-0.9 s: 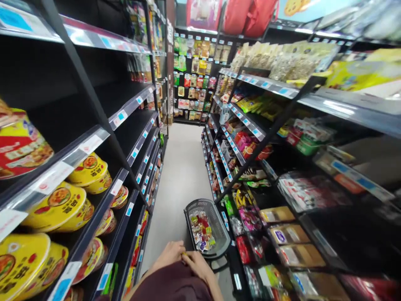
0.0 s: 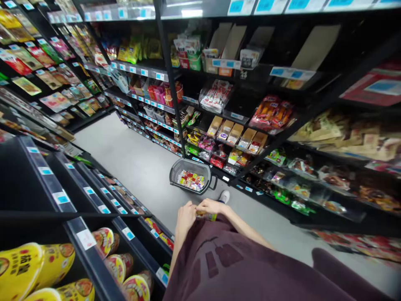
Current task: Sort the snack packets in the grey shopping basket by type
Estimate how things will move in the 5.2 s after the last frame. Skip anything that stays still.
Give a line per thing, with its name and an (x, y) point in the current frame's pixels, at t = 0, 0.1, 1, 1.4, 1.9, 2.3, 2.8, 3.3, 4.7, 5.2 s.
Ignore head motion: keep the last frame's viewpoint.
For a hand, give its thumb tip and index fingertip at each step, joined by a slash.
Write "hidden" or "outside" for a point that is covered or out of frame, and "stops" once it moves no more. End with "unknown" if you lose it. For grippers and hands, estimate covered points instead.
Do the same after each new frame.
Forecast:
yellow-green snack packet with clear window: (206, 214) (204, 212) (210, 199) (210, 196) (200, 206) (207, 202) (207, 205) (210, 205) (218, 191) (215, 195)
left hand: (195, 207)/(198, 212) (194, 206)/(197, 211) (204, 199)/(207, 207) (204, 198)/(204, 198) (193, 194)/(188, 193) (199, 195)/(198, 193) (202, 197)/(199, 193) (204, 198)/(201, 195) (210, 201)/(206, 197) (213, 203)/(206, 197)
right hand: (197, 210)/(204, 213) (198, 207)/(200, 209) (212, 183)/(209, 191) (213, 184)/(211, 190) (202, 215)/(201, 208) (208, 196)/(204, 202) (210, 198)/(206, 204) (211, 197)/(208, 203) (222, 187)/(219, 191) (218, 189)/(216, 197)

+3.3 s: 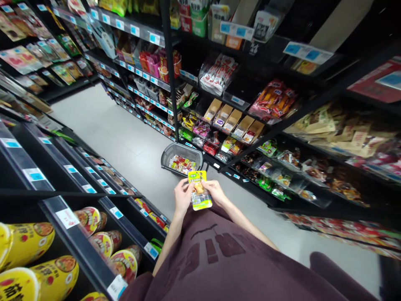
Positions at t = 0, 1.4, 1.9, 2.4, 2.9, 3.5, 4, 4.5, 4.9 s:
yellow-green snack packet with clear window: (200, 190) (209, 177) (205, 180) (203, 183) (204, 182) (204, 182) (201, 183) (203, 183) (204, 183)
left hand: (194, 183)/(191, 179) (200, 186)/(196, 181) (203, 188)/(196, 182) (203, 189)/(196, 183) (203, 189)/(195, 184) (199, 185)/(192, 183) (191, 182)/(185, 182) (193, 182)/(188, 183) (196, 183)/(190, 183)
right hand: (201, 182)/(197, 188) (214, 173)/(209, 177) (209, 175)/(206, 182) (207, 178)/(204, 185) (208, 177)/(205, 184) (209, 179)/(208, 186) (206, 182)/(204, 189) (210, 179)/(206, 189) (211, 179)/(208, 189)

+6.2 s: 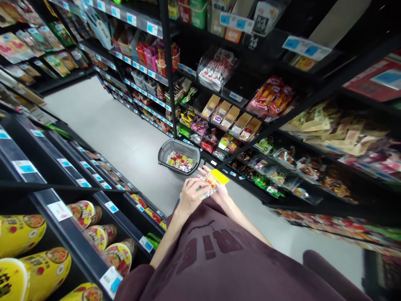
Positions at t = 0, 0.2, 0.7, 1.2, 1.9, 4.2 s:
yellow-green snack packet with clear window: (212, 182) (214, 183) (213, 180) (192, 166) (197, 151) (224, 132)
left hand: (206, 190)/(212, 189) (208, 192)/(213, 191) (208, 193)/(213, 191) (190, 178)/(189, 177) (196, 176)/(195, 177) (209, 171)/(211, 174)
right hand: (210, 173)/(204, 167) (216, 172)/(209, 164) (217, 171)/(210, 163) (202, 169)/(196, 169) (199, 173)/(198, 174) (220, 141)/(222, 140)

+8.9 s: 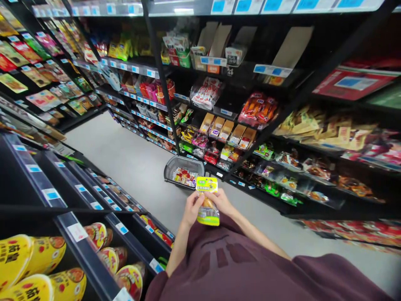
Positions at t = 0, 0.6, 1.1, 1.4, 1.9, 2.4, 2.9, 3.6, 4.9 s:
yellow-green snack packet with clear window: (207, 201) (202, 199) (202, 198) (200, 198) (200, 196) (200, 199) (201, 198) (202, 196) (202, 193)
left hand: (204, 196)/(207, 196) (202, 197)/(203, 195) (201, 197)/(202, 196) (198, 196)/(200, 196) (191, 194)/(197, 195) (196, 195)/(200, 194) (195, 196)/(200, 195) (199, 196)/(203, 194) (196, 192)/(200, 193)
right hand: (205, 193)/(200, 196) (204, 185)/(204, 200) unknown

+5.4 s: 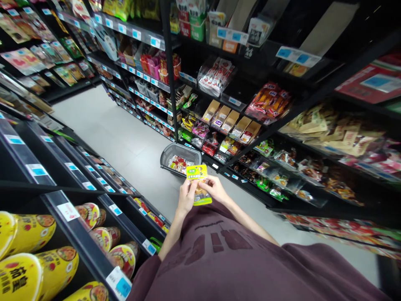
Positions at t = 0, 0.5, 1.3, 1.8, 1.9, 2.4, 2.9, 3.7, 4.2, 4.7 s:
yellow-green snack packet with clear window: (199, 185) (201, 188) (202, 188) (204, 187) (204, 187) (201, 185) (197, 184) (197, 182) (198, 180) (203, 173)
left hand: (196, 181)/(199, 180) (196, 181)/(200, 186) (196, 182)/(199, 188) (199, 182)/(199, 189) (199, 182)/(198, 190) (195, 181)/(197, 187) (191, 179)/(192, 185) (191, 179)/(193, 186) (198, 182)/(195, 190) (208, 189)/(212, 186)
right hand: (198, 184)/(197, 183) (199, 185)/(196, 184) (200, 185)/(197, 184) (204, 176)/(205, 185) (205, 175)/(206, 185) (205, 175)/(206, 185) (202, 179)/(204, 187) (202, 179)/(204, 186) (201, 177)/(202, 173) (208, 169)/(196, 174)

